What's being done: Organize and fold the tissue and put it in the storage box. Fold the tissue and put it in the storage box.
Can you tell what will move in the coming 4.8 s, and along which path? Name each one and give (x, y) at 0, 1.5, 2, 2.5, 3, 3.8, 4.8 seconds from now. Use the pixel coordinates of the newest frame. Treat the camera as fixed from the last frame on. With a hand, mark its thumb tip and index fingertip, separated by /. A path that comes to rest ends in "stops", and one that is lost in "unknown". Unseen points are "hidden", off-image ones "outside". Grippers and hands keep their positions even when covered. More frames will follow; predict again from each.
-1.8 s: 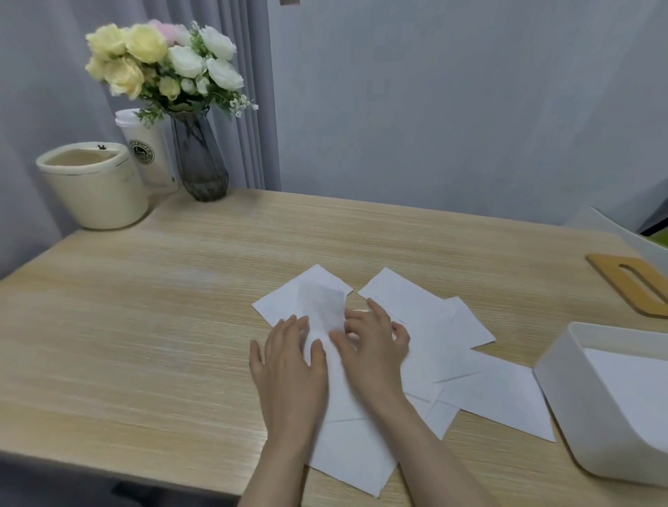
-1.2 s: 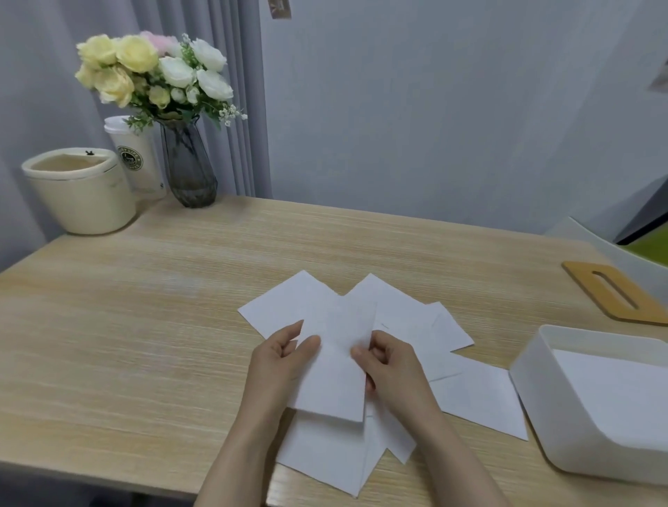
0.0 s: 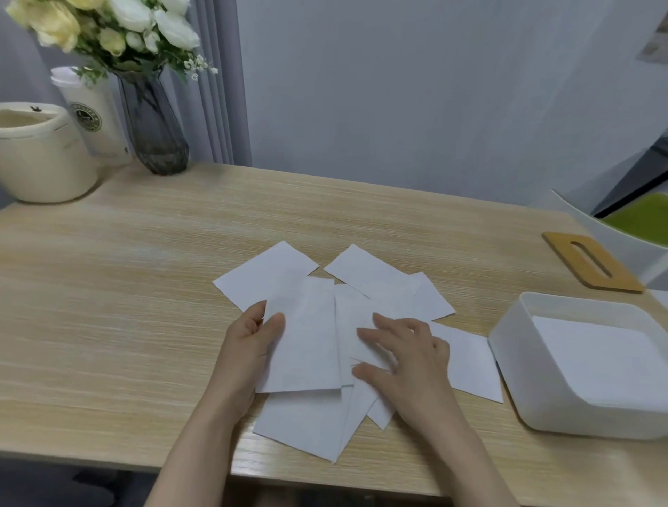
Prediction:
white folded tissue: (302, 335) (300, 336) (301, 336) (270, 328) (297, 325) (294, 323) (287, 342)
white folded tissue: (363, 343) (356, 331) (356, 333) (375, 306) (348, 320) (347, 328) (326, 329)
left hand: (284, 318)/(296, 308) (281, 319)/(294, 306) (281, 318)/(294, 305) (241, 316)/(258, 309) (298, 308)/(307, 300) (319, 327)/(306, 296) (287, 305)/(308, 301)
right hand: (350, 361)/(354, 325) (350, 336)/(363, 345) (362, 344)/(371, 327) (407, 315)/(398, 322) (365, 325)/(358, 329) (369, 334)/(369, 336) (352, 329)/(350, 335)

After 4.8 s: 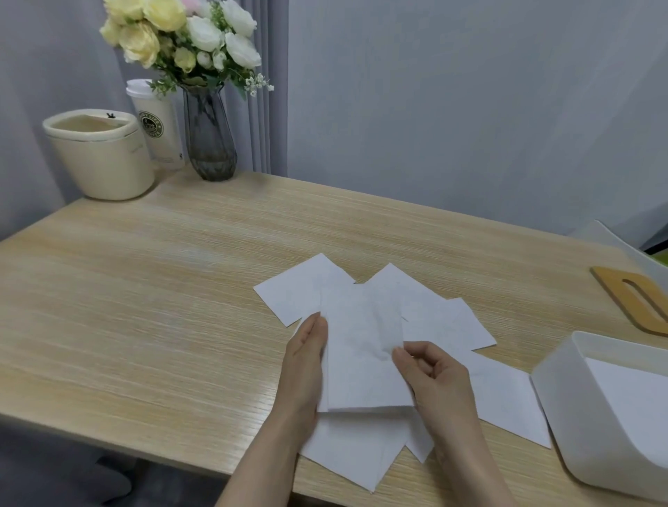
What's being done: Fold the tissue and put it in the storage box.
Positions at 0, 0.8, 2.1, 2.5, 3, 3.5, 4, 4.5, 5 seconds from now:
white folded tissue: (364, 347) (359, 354) (315, 333) (315, 334) (353, 332) (368, 343) (339, 343) hidden hidden
white folded tissue: hidden hidden (384, 345) (389, 348) (425, 398) (444, 357) (384, 341) (372, 346) (371, 349)
left hand: (327, 318)/(348, 317) (332, 325)/(348, 315) (297, 325)/(303, 306) (298, 325)/(304, 308) (335, 324)/(343, 311) (348, 334)/(354, 314) (338, 321)/(358, 322) (335, 315)/(360, 316) (342, 322)/(361, 323)
right hand: (390, 350)/(388, 356) (383, 357)/(390, 348) (402, 344)/(413, 324) (418, 336)/(418, 345) (445, 414)/(449, 416) (471, 376)/(469, 383) (410, 361)/(412, 369) (398, 361)/(400, 372) (396, 370)/(399, 380)

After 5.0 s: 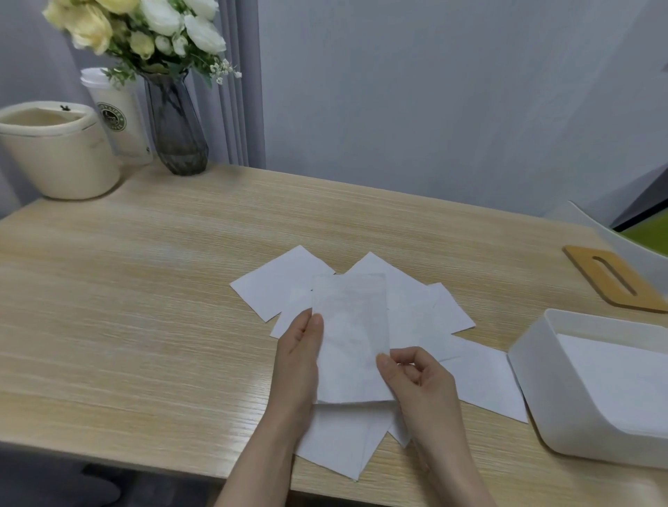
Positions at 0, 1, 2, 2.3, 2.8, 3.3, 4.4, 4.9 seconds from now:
white folded tissue: (352, 339) (383, 338) (424, 331) (501, 334) (660, 361) (658, 393) (647, 391) (655, 392)
left hand: (322, 314)/(340, 314) (372, 323)/(375, 308) (376, 329)/(375, 296) (455, 341)/(458, 302) (611, 354)/(604, 317) (610, 368)/(602, 350) (628, 388)/(604, 412) (612, 385)/(615, 386)
right hand: (377, 359)/(380, 368) (401, 358)/(417, 316) (466, 346)/(464, 325) (548, 343)/(549, 334) outside outside outside/(645, 415) outside/(656, 389)

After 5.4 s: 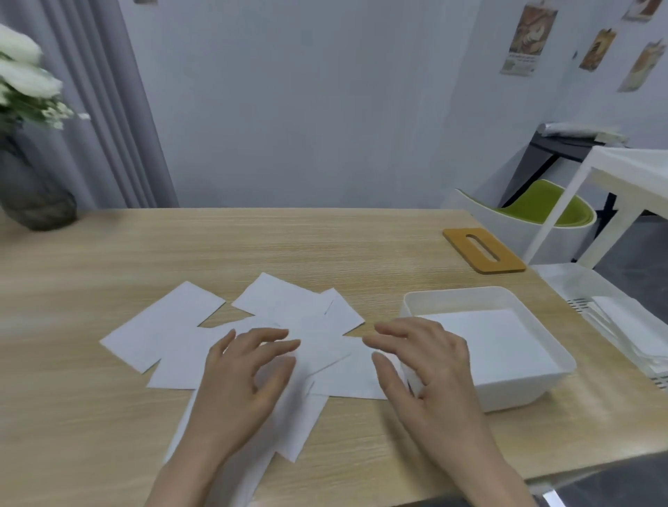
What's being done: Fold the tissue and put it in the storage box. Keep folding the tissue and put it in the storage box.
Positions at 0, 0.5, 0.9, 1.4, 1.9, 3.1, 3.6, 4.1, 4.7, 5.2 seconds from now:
white folded tissue: (301, 345) (301, 345) (295, 355) (290, 353) (293, 332) (202, 353) stops
white folded tissue: (204, 353) (204, 353) (204, 353) (204, 353) (204, 353) (204, 353) (204, 353) (204, 353) (256, 346) (257, 347)
left hand: (289, 357)/(304, 344) (286, 388)/(281, 344) (287, 388)/(281, 347) (293, 383)/(286, 355) (275, 343)/(288, 357) (168, 356)/(173, 343) (161, 361)/(169, 335) (157, 362)/(164, 337) stops
right hand: (376, 354)/(361, 342) (335, 371)/(342, 326) (336, 356)/(338, 323) (324, 352)/(314, 346) (306, 334)/(324, 300) (301, 379)/(300, 356) (267, 360)/(278, 333) (254, 342)/(261, 305) (258, 332)/(253, 320) (257, 330)/(256, 321)

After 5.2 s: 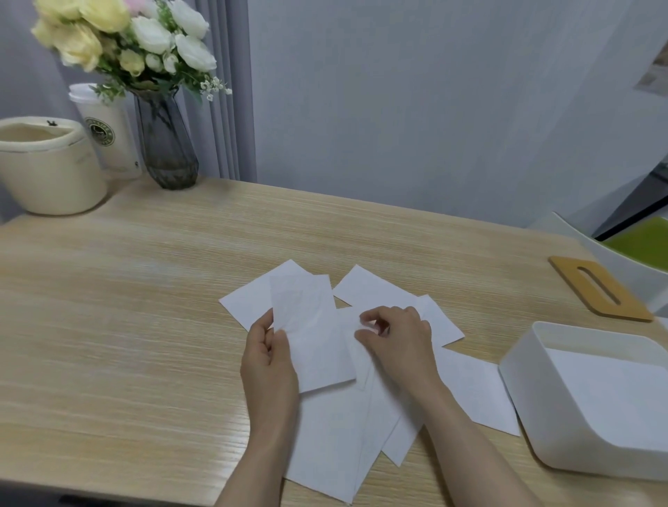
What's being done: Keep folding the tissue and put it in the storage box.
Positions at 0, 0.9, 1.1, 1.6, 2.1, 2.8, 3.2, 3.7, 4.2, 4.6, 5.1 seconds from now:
white folded tissue: (312, 333) (339, 336) (344, 342) (322, 341) hidden hidden hidden hidden hidden hidden hidden
white folded tissue: (355, 339) (407, 382) (412, 364) (365, 340) (350, 345) (351, 345) (344, 341) (326, 330) (329, 331) stops
white folded tissue: (376, 293) (376, 293) (376, 293) (376, 293) (376, 293) (376, 293) (376, 293) (376, 293) (381, 295) (383, 286) (409, 334)
left hand: (275, 331)/(280, 308) (305, 335)/(316, 312) (314, 340)/(327, 314) (312, 336)/(328, 313) (313, 330)/(329, 317) (321, 334)/(335, 315) (315, 331)/(328, 317) (308, 333)/(305, 314) (313, 333)/(311, 314) stops
right hand: (360, 323)/(359, 313) (426, 393)/(425, 389) (437, 383)/(435, 392) (388, 369)/(390, 385) (374, 372)/(374, 383) (372, 373)/(372, 380) (372, 365)/(372, 360) (400, 307)/(409, 293) (397, 308)/(407, 298) (411, 302)/(417, 295) (423, 347)/(436, 339)

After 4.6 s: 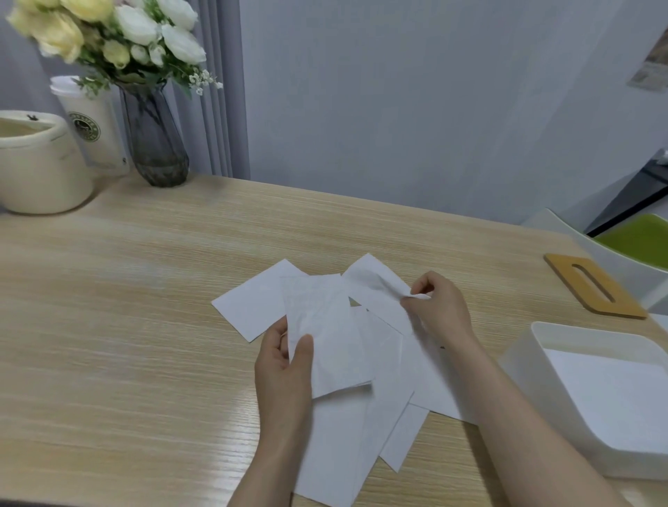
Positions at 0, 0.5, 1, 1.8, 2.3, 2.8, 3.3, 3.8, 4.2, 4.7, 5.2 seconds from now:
white folded tissue: (381, 290) (414, 343) (420, 337) (324, 361) (337, 361) (347, 357) (378, 378) (481, 426) hidden hidden hidden
left hand: (308, 336)/(308, 317) (310, 337)/(308, 316) (314, 338)/(309, 312) (312, 332)/(324, 315) (310, 333)/(323, 315) (319, 338)/(325, 317) (326, 339)/(330, 309) (358, 335)/(341, 287) (345, 341)/(347, 296) (400, 336)/(385, 288) (616, 381)/(619, 351)
right hand: (408, 302)/(414, 295) (421, 348)/(433, 340) (436, 346)/(437, 356) (372, 364)/(370, 378) (371, 366)/(368, 379) (371, 365)/(368, 376) (365, 352)/(371, 323) (402, 367)/(390, 339) (415, 376)/(431, 326) (498, 386)/(504, 355) outside

